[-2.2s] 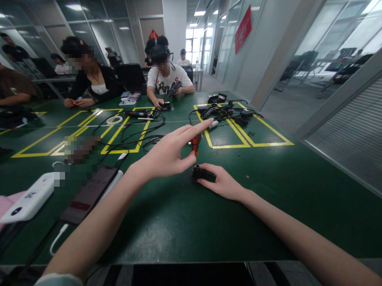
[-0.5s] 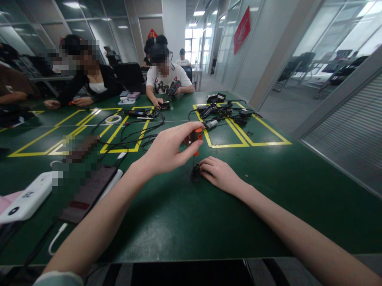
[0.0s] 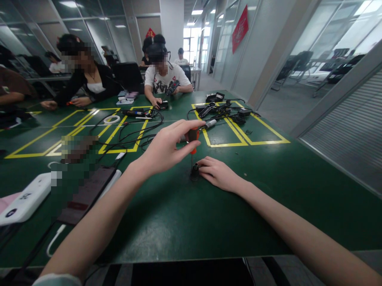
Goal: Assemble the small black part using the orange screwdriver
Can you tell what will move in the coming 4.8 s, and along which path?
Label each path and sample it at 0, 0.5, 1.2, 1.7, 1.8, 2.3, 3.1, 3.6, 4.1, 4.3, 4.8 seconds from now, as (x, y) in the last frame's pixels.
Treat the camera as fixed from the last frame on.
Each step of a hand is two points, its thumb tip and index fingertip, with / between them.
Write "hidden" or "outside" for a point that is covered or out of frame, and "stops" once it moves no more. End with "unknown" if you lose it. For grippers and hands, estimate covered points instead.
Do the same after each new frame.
left hand: (197, 142)/(206, 125) (197, 143)/(206, 129) (197, 144)/(203, 129) (201, 147)/(205, 133) (198, 147)/(207, 133) (197, 147)/(205, 132) (197, 147)/(208, 132) (196, 149)/(214, 124) (195, 149)/(214, 121) (198, 150)/(214, 125) (198, 151)/(217, 119)
right hand: (199, 172)/(197, 177) (198, 173)/(195, 176) (199, 172)/(197, 175) (235, 152)/(234, 155) (237, 152)/(235, 156) (202, 179)/(191, 167) (194, 178)/(194, 174) stops

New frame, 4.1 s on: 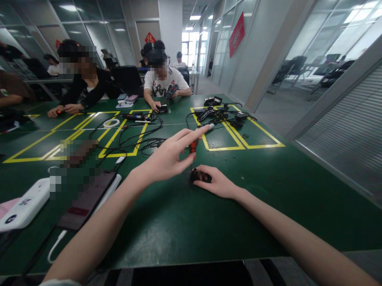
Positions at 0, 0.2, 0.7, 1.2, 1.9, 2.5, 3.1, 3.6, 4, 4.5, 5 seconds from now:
orange and black screwdriver: (193, 148) (192, 150) (195, 150) (195, 149) (194, 150) (190, 149) (191, 152) (190, 150) (191, 153) stops
left hand: (194, 154)/(213, 128) (197, 155)/(212, 131) (197, 156)/(215, 126) (196, 156)/(214, 127) (198, 156)/(209, 135) (194, 154)/(211, 126) (196, 155)/(212, 132) (195, 153)/(214, 124) (196, 157)/(215, 127) stops

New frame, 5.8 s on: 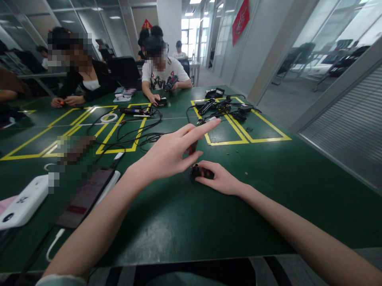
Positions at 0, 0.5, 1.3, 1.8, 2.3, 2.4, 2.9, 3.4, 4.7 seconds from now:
left hand: (197, 153)/(219, 122) (196, 153)/(220, 120) (196, 153)/(221, 115) (197, 153)/(220, 116) (196, 153)/(220, 118) (196, 154)/(221, 119) (195, 154)/(221, 125) stops

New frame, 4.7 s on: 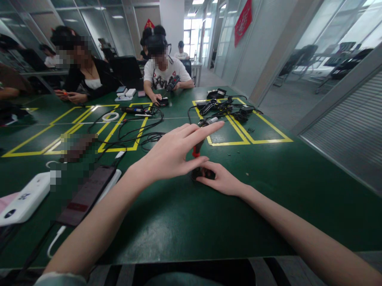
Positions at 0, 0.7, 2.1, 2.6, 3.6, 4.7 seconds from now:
orange and black screwdriver: (196, 150) (196, 148) (199, 148) (202, 148) (195, 146) (188, 143)
left hand: (201, 153)/(222, 125) (201, 153)/(222, 124) (200, 153)/(225, 122) (201, 153)/(225, 124) (199, 151)/(203, 139) (196, 125)/(192, 138)

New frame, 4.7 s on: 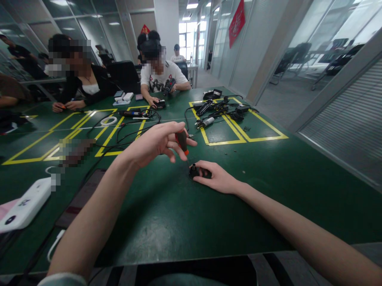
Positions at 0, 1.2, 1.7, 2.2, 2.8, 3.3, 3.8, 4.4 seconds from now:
orange and black screwdriver: (183, 144) (189, 143) (186, 144) (190, 145) (190, 143) (189, 143) (190, 147) (193, 147)
left hand: (189, 126)/(187, 138) (188, 128)/(192, 142) (193, 132)/(192, 142) (195, 130)/(198, 143) (195, 129)/(196, 142) (195, 125)/(196, 149) (198, 133)/(204, 146) (201, 131)/(205, 147)

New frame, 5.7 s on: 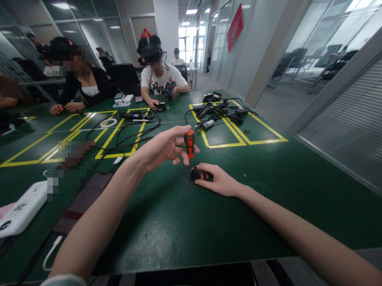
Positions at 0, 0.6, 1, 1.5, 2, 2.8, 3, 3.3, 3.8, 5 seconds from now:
left hand: (195, 127)/(195, 142) (194, 126)/(194, 142) (197, 132)/(196, 144) (198, 130)/(198, 145) (196, 126)/(196, 142) (197, 129)/(196, 143) (196, 126)/(195, 146) (195, 125)/(194, 147) (203, 132)/(197, 147) (196, 122)/(196, 148)

